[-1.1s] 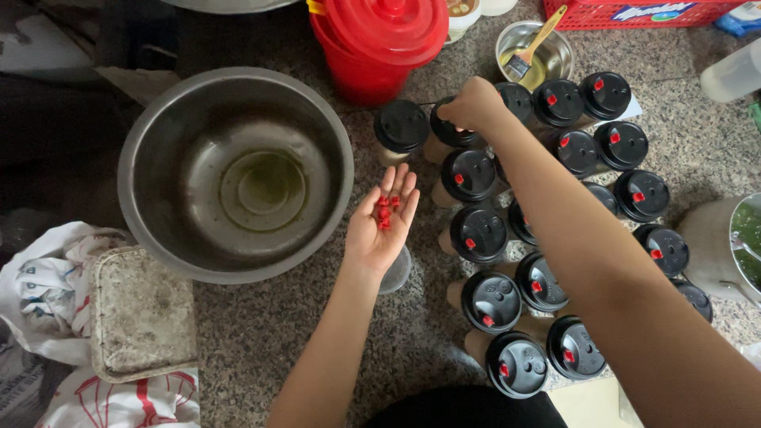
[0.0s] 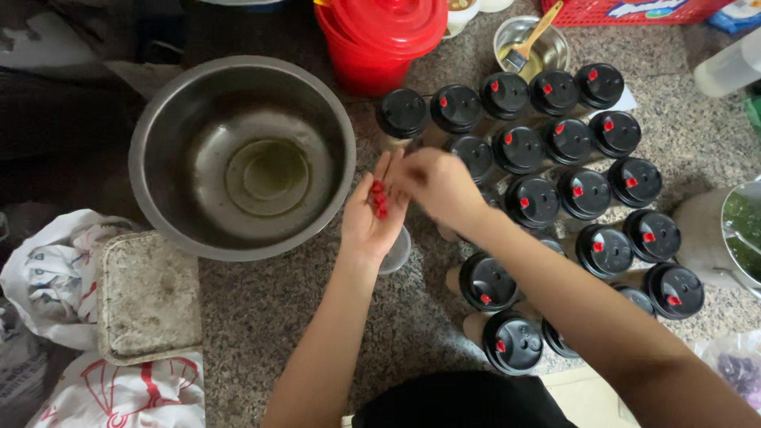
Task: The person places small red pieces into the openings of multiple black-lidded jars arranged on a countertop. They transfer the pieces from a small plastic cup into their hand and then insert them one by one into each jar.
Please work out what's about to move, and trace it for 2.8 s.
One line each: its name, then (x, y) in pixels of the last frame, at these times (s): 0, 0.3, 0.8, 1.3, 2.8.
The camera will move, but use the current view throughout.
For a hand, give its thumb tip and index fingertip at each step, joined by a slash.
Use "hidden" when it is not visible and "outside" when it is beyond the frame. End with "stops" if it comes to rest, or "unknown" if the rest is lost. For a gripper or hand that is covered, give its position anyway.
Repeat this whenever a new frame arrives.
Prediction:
small clear plastic cup: (395, 250) (395, 250) (395, 250) (395, 250) outside
bunch of small red stoppers: (378, 199) (366, 213) (352, 231) (385, 242) (487, 417)
left hand: (366, 174)/(388, 153) (356, 186)/(372, 165) (336, 204)/(362, 184) (373, 200)/(397, 181) (500, 416)/(422, 415)
right hand: (398, 180)/(405, 173) (400, 110)/(405, 115) (390, 112)/(399, 114) (460, 142)/(465, 133) (624, 266)/(623, 273)

